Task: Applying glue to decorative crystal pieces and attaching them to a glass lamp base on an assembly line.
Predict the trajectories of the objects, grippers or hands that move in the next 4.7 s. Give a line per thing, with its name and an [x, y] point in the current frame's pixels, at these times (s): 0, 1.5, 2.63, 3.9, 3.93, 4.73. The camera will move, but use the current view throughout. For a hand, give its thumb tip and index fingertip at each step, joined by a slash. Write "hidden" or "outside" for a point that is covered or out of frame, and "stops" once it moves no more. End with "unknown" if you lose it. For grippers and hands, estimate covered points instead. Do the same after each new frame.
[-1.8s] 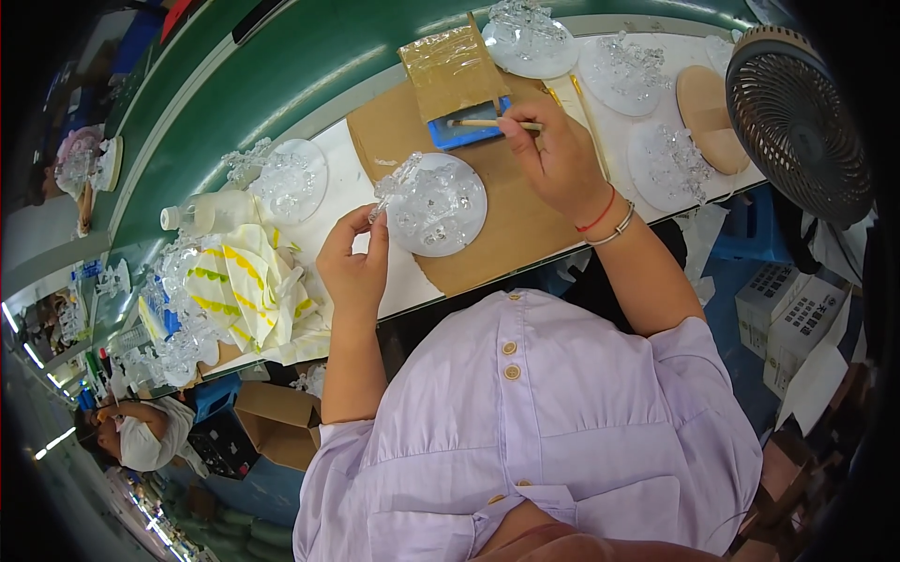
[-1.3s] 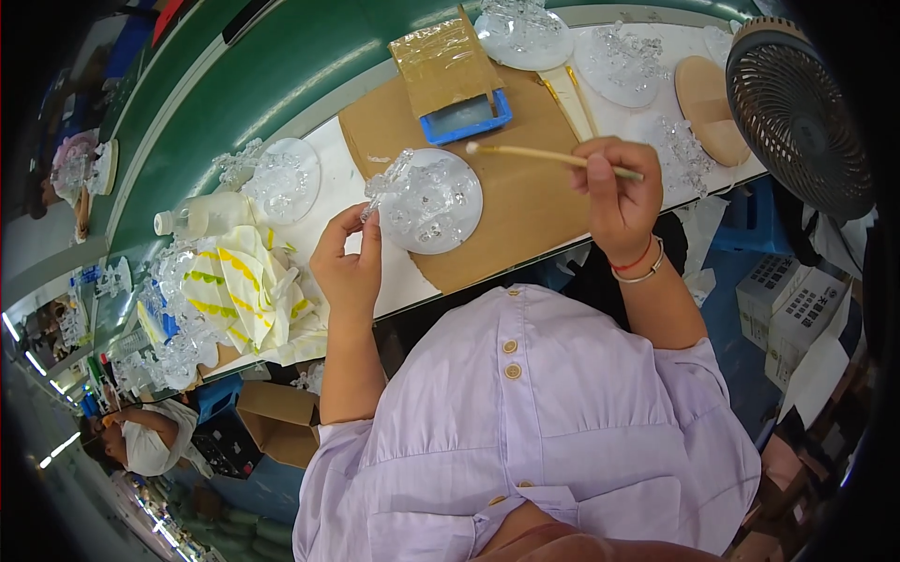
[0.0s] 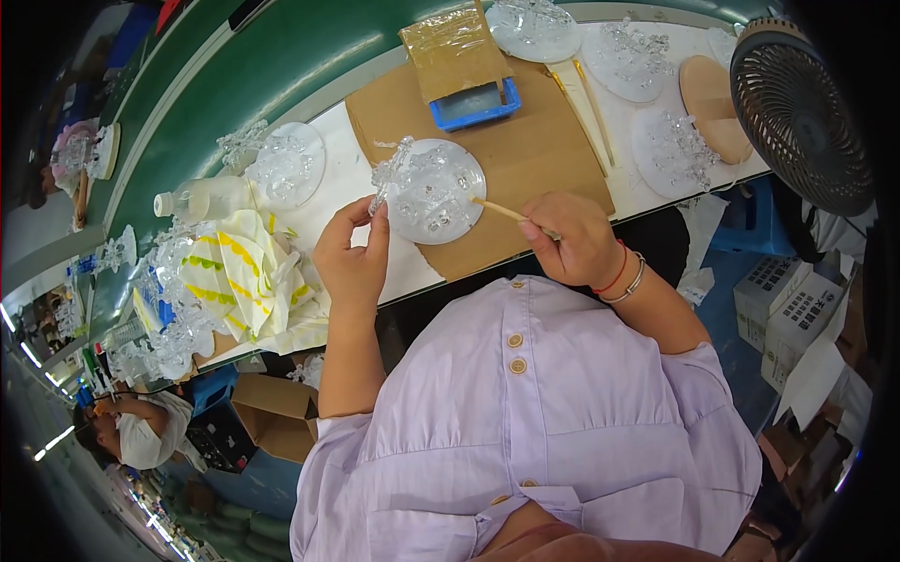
wooden-handled glue brush: [515, 216] [537, 180] [542, 196] [531, 217] [531, 215] [512, 211]
crystal ornament on round white base: [429, 190] [424, 185] [435, 193] [440, 209] [440, 209] [433, 203]
left hand: [381, 208]/[371, 201] [372, 194]/[370, 164] [389, 213]/[382, 182] [417, 242]/[399, 224] [418, 244]/[400, 226] [425, 239]/[402, 228]
right hand: [524, 220]/[531, 215] [550, 178]/[558, 176] [544, 189]/[556, 189] [541, 217]/[552, 217] [542, 216]/[553, 216] [518, 209]/[532, 210]

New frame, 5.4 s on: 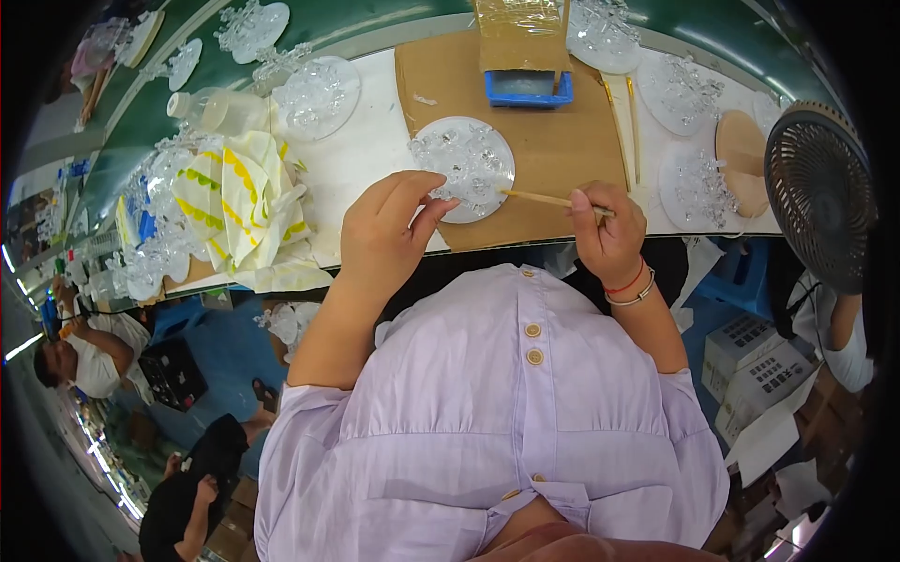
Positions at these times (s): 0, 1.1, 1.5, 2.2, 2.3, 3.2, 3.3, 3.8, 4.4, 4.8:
wooden-handled glue brush: [554, 201] [554, 187] [604, 112] [563, 91] [565, 96] [602, 133] [602, 135] [572, 95] [620, 104] [599, 115]
crystal ornament on round white base: [256, 30] [256, 30] [256, 30] [256, 30] outside [401, 18] [404, 41] [396, 68] [435, 76] [412, 65]
left hand: [451, 200]/[437, 183] [453, 202]/[443, 182] [462, 193]/[447, 179] [425, 18]/outside outside outside outside [385, 23]/[385, 20] [458, 20]/[446, 10] [443, 189]/[426, 142]
right hand: [577, 194]/[581, 197] [573, 179]/[580, 183] [632, 123]/[641, 119] [580, 96]/[587, 92] [589, 100]/[595, 96] [632, 153]/[641, 149] [632, 152]/[642, 148] [644, 113]/[645, 110] [689, 123]/[677, 126] [675, 130]/[666, 127]

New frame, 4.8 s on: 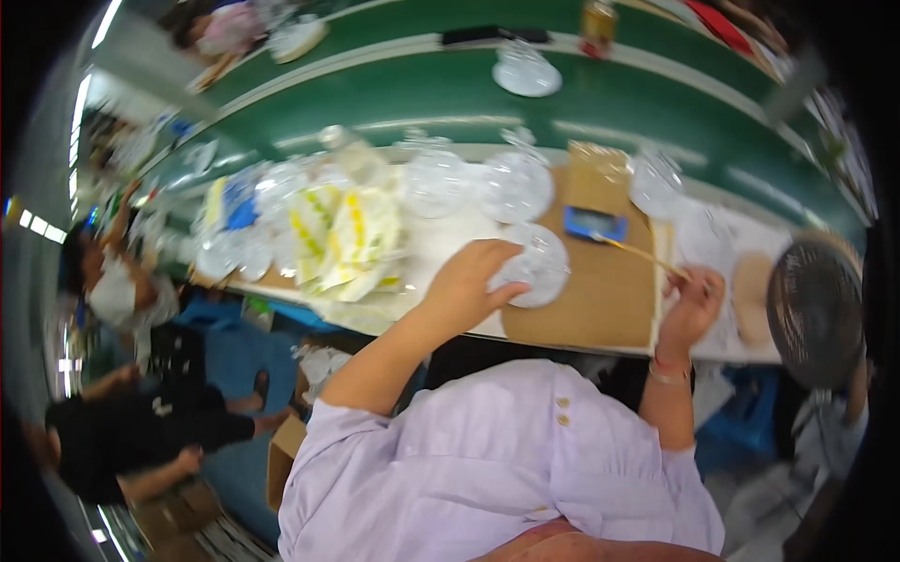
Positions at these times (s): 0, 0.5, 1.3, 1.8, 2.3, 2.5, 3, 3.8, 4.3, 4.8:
wooden-handled glue brush: [644, 256] [620, 235] [638, 249] [662, 282] [658, 280] [661, 283] [638, 284] [653, 297] [656, 305] [603, 314]
crystal ornament on round white base: [526, 72] [526, 72] [526, 72] [641, 91] [530, 104] [444, 207] [418, 259] [380, 239] [387, 233] [387, 233]
left hand: [521, 289]/[519, 250] [518, 301]/[518, 265] [589, 84]/[600, 60] [627, 82]/[627, 79] [469, 63]/[473, 43] [384, 200]/[389, 181] [387, 280]/[397, 271] [339, 254]/[351, 229] [520, 296]/[533, 266] [517, 301]/[526, 269]
right hand: [698, 271]/[692, 269] [628, 232]/[637, 231] [665, 260]/[663, 259] [709, 300]/[694, 296] [702, 299]/[692, 295] [714, 305]/[700, 299] [705, 311]/[693, 304] [709, 322]/[697, 314] [712, 328]/[700, 318] [621, 326]/[625, 322]

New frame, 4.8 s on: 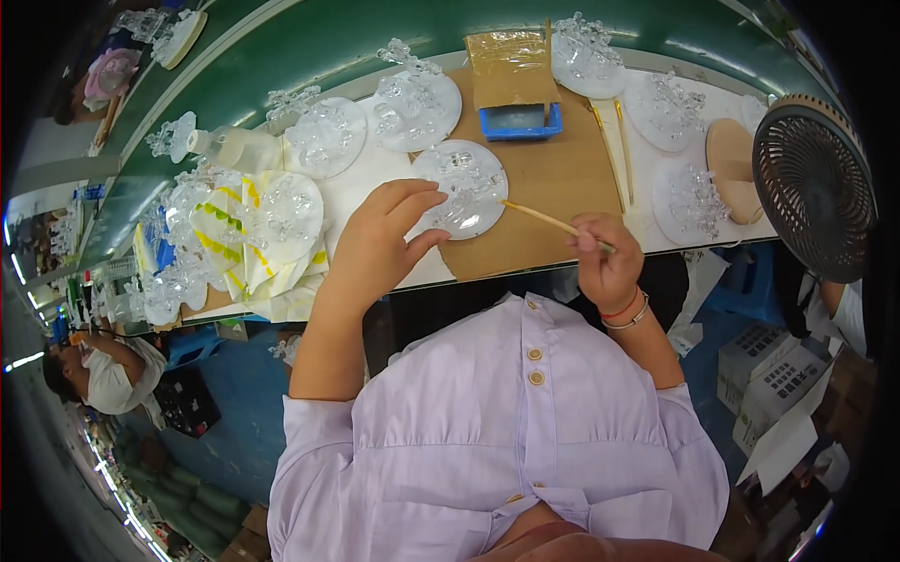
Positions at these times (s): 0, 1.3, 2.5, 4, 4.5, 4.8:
wooden-handled glue brush: [554, 223] [530, 221] [518, 183] [656, 210] [793, 257] [797, 277]
crystal ornament on round white base: [458, 190] [456, 194] [453, 205] [469, 212] stops
crystal ornament on round white base: [176, 136] [176, 136] [176, 136] [321, 41] outside [653, 185]
left hand: [445, 237]/[441, 199] [451, 243]/[446, 209] [460, 252]/[453, 221] [304, 26]/[304, 15] outside [620, 168]/[638, 164]
right hand: [580, 232]/[584, 226] [546, 225]/[551, 218] [530, 190]/[538, 183] [694, 281]/[696, 246] [784, 357]/[796, 333] [780, 374]/[793, 351]

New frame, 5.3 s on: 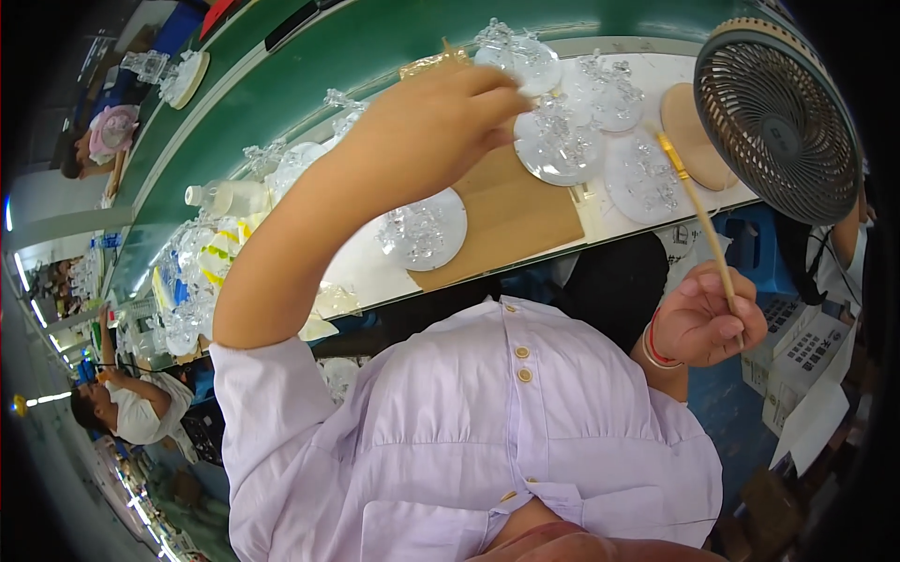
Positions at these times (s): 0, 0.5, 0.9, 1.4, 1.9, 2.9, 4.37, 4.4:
wooden-handled glue brush: [706, 228] [497, 155] [454, 139] [494, 162] [501, 212] [484, 208] [481, 222] [479, 219]
left hand: [495, 133]/[516, 105] [387, 210]/[390, 201] [383, 196]/[380, 182] [380, 201]/[384, 184] [393, 202]/[404, 193] [395, 211]/[395, 189] [398, 203]/[397, 186] [398, 203]/[397, 185]
right hand: [736, 330]/[744, 298] [511, 164]/[518, 156] [457, 143]/[466, 129] [520, 177]/[524, 167] [524, 220]/[531, 210] [485, 218]/[488, 207] [492, 230]/[493, 223] [492, 231]/[494, 224]

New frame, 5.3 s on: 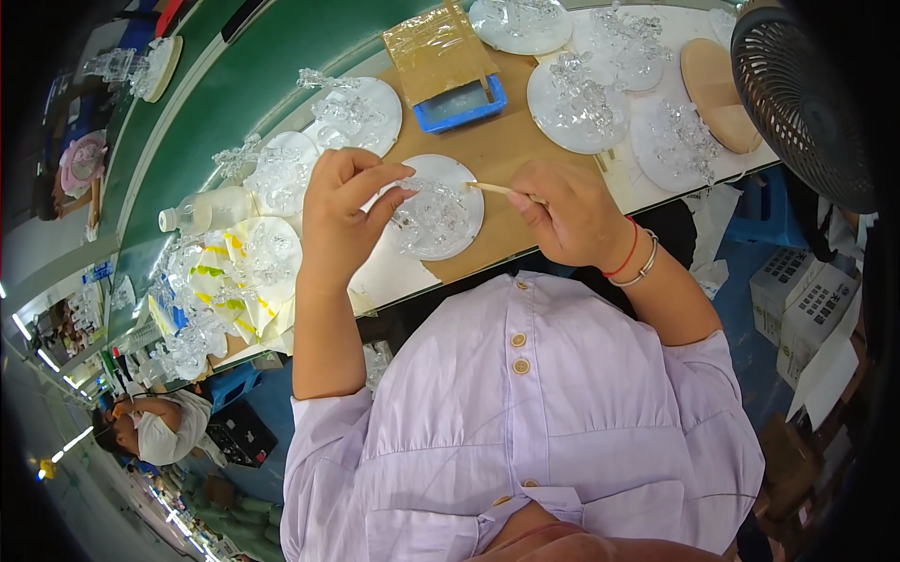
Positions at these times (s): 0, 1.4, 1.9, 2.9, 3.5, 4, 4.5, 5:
wooden-handled glue brush: [503, 191] [503, 209] [510, 213] [644, 186] [599, 169] [517, 149] [457, 112] [462, 102]
crystal ornament on round white base: [433, 207] [433, 209] [427, 210] [214, 61] [255, 20] stops
crystal ornament on round white base: [356, 115] [356, 115] [356, 115] [356, 115] [356, 115] [344, 121] [407, 226] [423, 200]
left hand: [402, 192]/[401, 170] [408, 188]/[407, 168] [412, 181]/[405, 166] [138, 61]/[133, 59] [288, 1]/outside [308, 93]/[307, 81] [356, 203]/[343, 196] [378, 192]/[363, 177]
right hand: [514, 196]/[519, 188] [516, 214]/[517, 206] [531, 214]/[531, 212] [691, 319]/[690, 273] [636, 262]/[633, 233] [565, 182]/[551, 167] [477, 111]/[468, 100] [475, 91]/[479, 84]

